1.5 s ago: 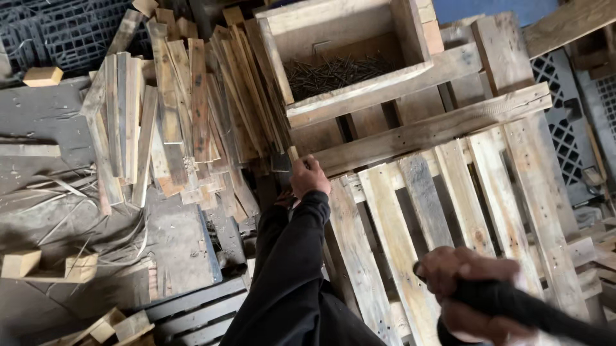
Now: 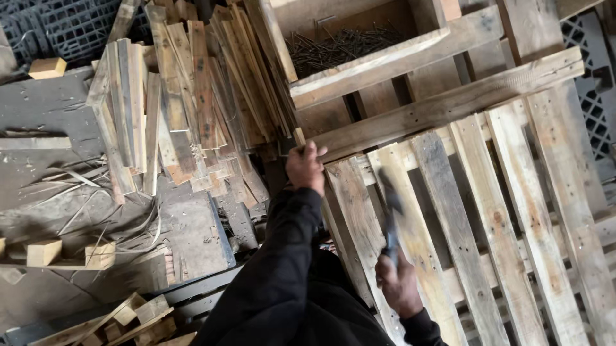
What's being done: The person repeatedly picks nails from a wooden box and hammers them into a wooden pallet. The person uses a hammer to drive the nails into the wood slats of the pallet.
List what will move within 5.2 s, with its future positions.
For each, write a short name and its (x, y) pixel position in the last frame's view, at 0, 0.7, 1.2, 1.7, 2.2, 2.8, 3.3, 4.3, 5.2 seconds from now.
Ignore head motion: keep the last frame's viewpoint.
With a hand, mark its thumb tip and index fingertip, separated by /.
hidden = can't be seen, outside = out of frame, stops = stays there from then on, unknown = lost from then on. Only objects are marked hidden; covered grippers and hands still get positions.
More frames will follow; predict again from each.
claw hammer with black grip: (392, 229) (416, 234) (396, 243) (548, 321) (559, 314) (382, 236) (376, 228) (337, 268) (493, 334)
small handful of nails: hidden hidden hidden hidden hidden hidden hidden (348, 169) (531, 265)
left hand: (311, 138)/(311, 145) (345, 173)/(343, 167) (347, 181)/(346, 176) (311, 142)/(311, 148) (313, 140)/(312, 142) (304, 140)/(308, 146) (298, 140)/(306, 143) (345, 145)/(352, 155) (545, 277)/(543, 273)
right hand: (386, 252)/(381, 257) (408, 268)/(395, 274) (389, 279)/(379, 278) (450, 299)/(426, 276) (481, 292)/(449, 281) (452, 258)/(441, 274) (397, 241)/(394, 255) (343, 306)/(338, 313) (475, 341)/(459, 339)

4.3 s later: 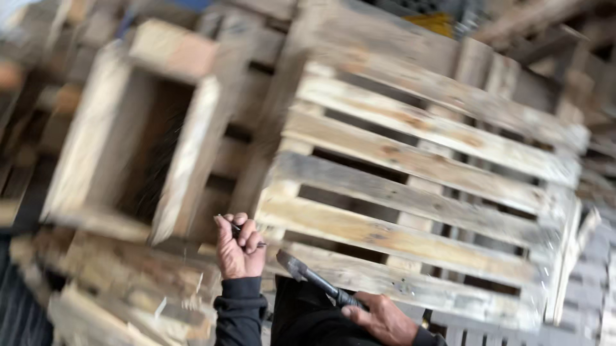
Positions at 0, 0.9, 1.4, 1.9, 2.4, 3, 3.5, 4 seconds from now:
claw hammer with black grip: (322, 284) (464, 202) (464, 194) (489, 181) (550, 182) (559, 193) (466, 191) (594, 250)
small handful of nails: (239, 231) (432, 136) (426, 135) hidden hidden hidden (408, 138) hidden
left hand: (218, 220)/(230, 220) (448, 134)/(445, 131) (446, 144)/(445, 138) (424, 97)/(422, 106) (425, 101)/(425, 104) (424, 113)/(420, 122) (428, 142)/(429, 138) (402, 117)/(401, 115)
right hand: (349, 309)/(356, 311) (457, 222)/(449, 231) (464, 221)/(454, 227) (494, 208)/(482, 220) (537, 210)/(515, 217) (509, 209)/(494, 211) (461, 215)/(449, 224) (511, 220)/(493, 214)

